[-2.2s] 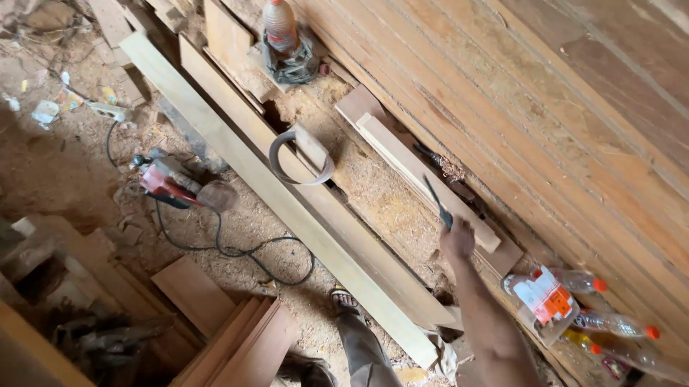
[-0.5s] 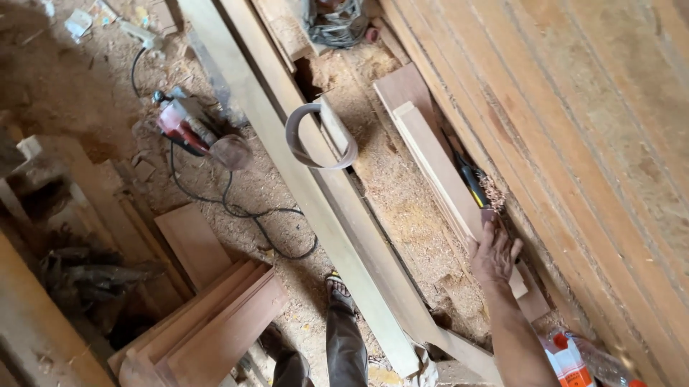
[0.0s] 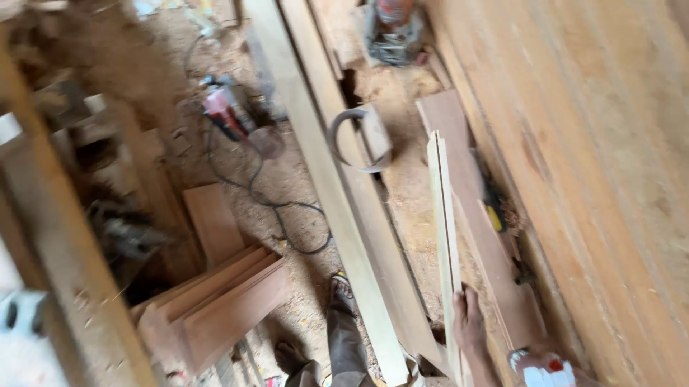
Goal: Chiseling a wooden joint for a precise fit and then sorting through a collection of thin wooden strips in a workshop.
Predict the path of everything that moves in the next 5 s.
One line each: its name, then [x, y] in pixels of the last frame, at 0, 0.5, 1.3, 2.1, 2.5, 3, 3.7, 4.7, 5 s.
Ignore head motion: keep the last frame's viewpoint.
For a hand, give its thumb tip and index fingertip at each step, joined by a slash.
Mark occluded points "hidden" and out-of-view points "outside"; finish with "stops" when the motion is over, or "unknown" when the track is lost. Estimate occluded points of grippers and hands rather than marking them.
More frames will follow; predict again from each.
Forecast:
yellowish grooved wooden strip: [447, 253] [235, 337] outside outside outside outside outside outside outside
right hand: [459, 293]/[456, 290] outside/[288, 381] outside outside outside outside outside outside outside

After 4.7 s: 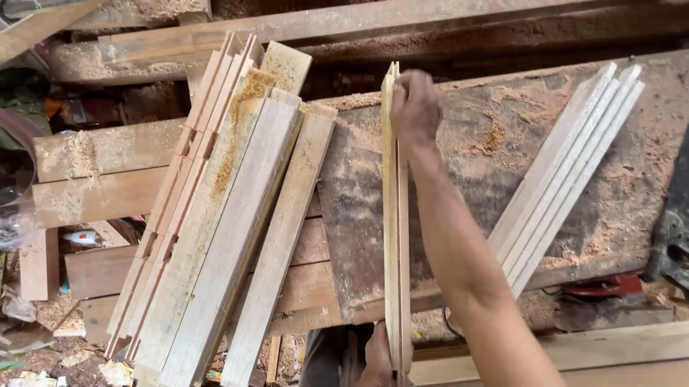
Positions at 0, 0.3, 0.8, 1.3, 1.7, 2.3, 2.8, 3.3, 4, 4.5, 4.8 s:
yellowish grooved wooden strip: [396, 220] [396, 222] [394, 225] [390, 211] [390, 219] [393, 208] [396, 196] [397, 197] [395, 205] [395, 221] [396, 228]
left hand: [385, 324]/[399, 337] [385, 326]/[398, 337] [381, 326]/[397, 334] [387, 322]/[410, 345] [379, 335]/[393, 365] [376, 328]/[390, 335] [373, 311]/[399, 333] [379, 313]/[396, 332] [378, 316]/[400, 334] [375, 314]/[402, 332] [378, 317]/[408, 338]
right hand: [402, 87]/[400, 87] [409, 107]/[406, 109] [412, 118]/[410, 114] [404, 232]/[403, 226] outside [417, 355]/[416, 339] [407, 240]/[410, 235] [399, 288]/[394, 287] [401, 343]/[399, 335] [405, 133]/[402, 134] [413, 64]/[409, 66]

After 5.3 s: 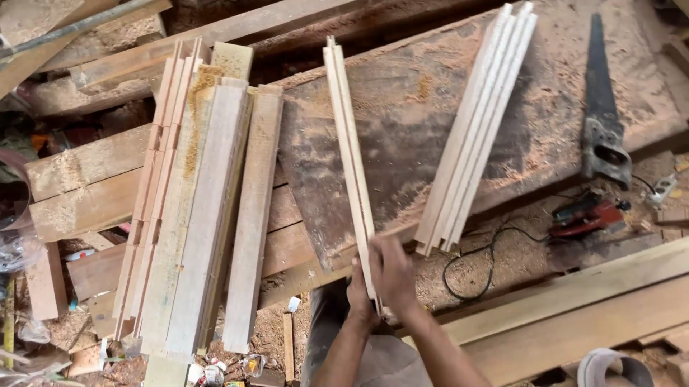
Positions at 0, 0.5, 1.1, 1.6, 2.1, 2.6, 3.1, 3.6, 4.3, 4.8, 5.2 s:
small dark piece of sandpaper: hidden [471, 304] [473, 211] [474, 239] [498, 182] [501, 209] [505, 235] [508, 261] [476, 247] [452, 267] [450, 194]
yellowish grooved wooden strip: [353, 174] [328, 166] [321, 163] stops
bunch of pale grooved wooden strips: [477, 129] [477, 129] [472, 132] [464, 148] [455, 164] [455, 163] [458, 159] [461, 163] [436, 152] [435, 143] [431, 145]
left hand: [355, 261]/[377, 269] [344, 272]/[355, 265] [475, 191]/[443, 178] [474, 219]/[437, 184] [480, 227]/[436, 171] [474, 227]/[432, 178] [479, 226]/[436, 176] [474, 215]/[449, 160] [420, 203]/[418, 193] [458, 153]/[435, 124] [450, 154]/[435, 125]
right hand: [371, 248]/[368, 246] [477, 299]/[470, 294] [459, 207]/[469, 197] [450, 241]/[458, 227] [494, 187]/[493, 175] [496, 65]/[492, 64] [484, 109]/[481, 107] [520, 246]/[515, 242] [475, 247]/[474, 239] [450, 270]/[453, 259] [452, 197]/[449, 190]

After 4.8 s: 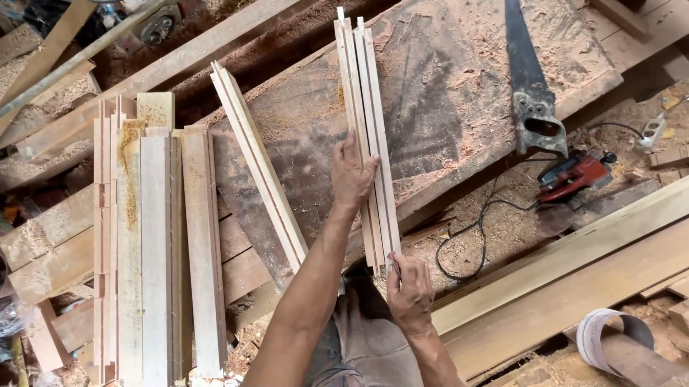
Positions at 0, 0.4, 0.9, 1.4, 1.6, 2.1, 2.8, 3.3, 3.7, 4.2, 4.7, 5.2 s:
small dark piece of sandpaper: [393, 264] [382, 194] [365, 44] [373, 107] [385, 178] hidden hidden hidden hidden hidden hidden hidden
bunch of pale grooved wooden strips: [367, 142] [365, 140] [357, 137] [357, 133] [358, 128] [361, 128] [360, 132] [362, 134] [358, 131] [355, 138] [344, 123] [371, 124]
left hand: [377, 153]/[352, 129] [377, 154]/[357, 127] [370, 148]/[344, 122] [371, 153]/[347, 129] [356, 147]/[348, 127] [354, 161]/[352, 143] [353, 157]/[352, 138] [352, 162]/[346, 139] [349, 160]/[345, 139] [348, 160]/[346, 137] [347, 158]/[344, 138] [394, 181]/[390, 150]
right hand: [392, 268]/[393, 256] [384, 196]/[381, 189] [363, 50]/[363, 49] [364, 109]/[363, 106] [380, 177]/[380, 171] [355, 154]/[355, 149] [348, 104]/[346, 102] [377, 282]/[372, 272] [367, 241]/[368, 232] [346, 70]/[351, 70] [364, 151]/[382, 161] [458, 153]/[463, 160]

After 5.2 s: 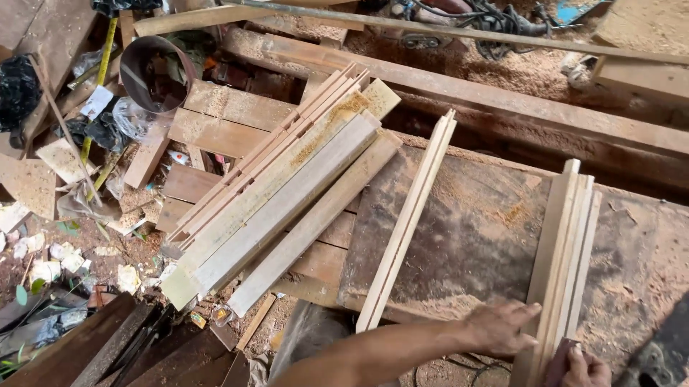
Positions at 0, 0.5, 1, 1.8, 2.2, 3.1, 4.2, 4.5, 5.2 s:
small dark piece of sandpaper: hidden [541, 351] [545, 375] [463, 343] [437, 372] [444, 300] hidden hidden hidden
yellowish grooved wooden strip: [407, 220] [432, 237] [535, 297] stops
bunch of pale grooved wooden strips: [558, 282] [567, 301] stops
pale grooved wooden strip: [314, 224] [314, 224] [314, 224] [427, 250] [443, 241] [444, 242] [449, 242] [454, 220] [449, 222]
left hand: [539, 341]/[540, 303] [440, 270]/[422, 241] [482, 317]/[491, 302] [442, 257]/[430, 245] [445, 264]/[436, 253] [442, 263]/[441, 241] [442, 231]/[438, 229] [466, 202]/[461, 172] [462, 200]/[457, 173]
right hand: [578, 348]/[577, 357] [546, 355]/[553, 361] [559, 378]/[560, 381] [480, 333]/[477, 329] [453, 363]/[449, 359] [441, 297]/[442, 296] [446, 253]/[447, 252] [439, 291]/[437, 274] [436, 299]/[432, 283]

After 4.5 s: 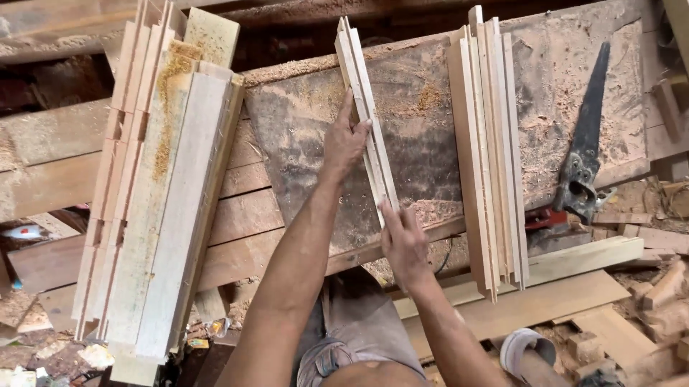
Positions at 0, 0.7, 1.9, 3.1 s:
pale grooved wooden strip: [370, 140] [369, 140] [372, 169] [391, 177]
left hand: [371, 121]/[350, 88] [367, 118]/[348, 89] [393, 232]/[371, 195] [378, 127]/[356, 105]
right hand: [389, 221]/[379, 207] [389, 229]/[378, 217] [336, 41]/[339, 40] [427, 379]/[421, 367]

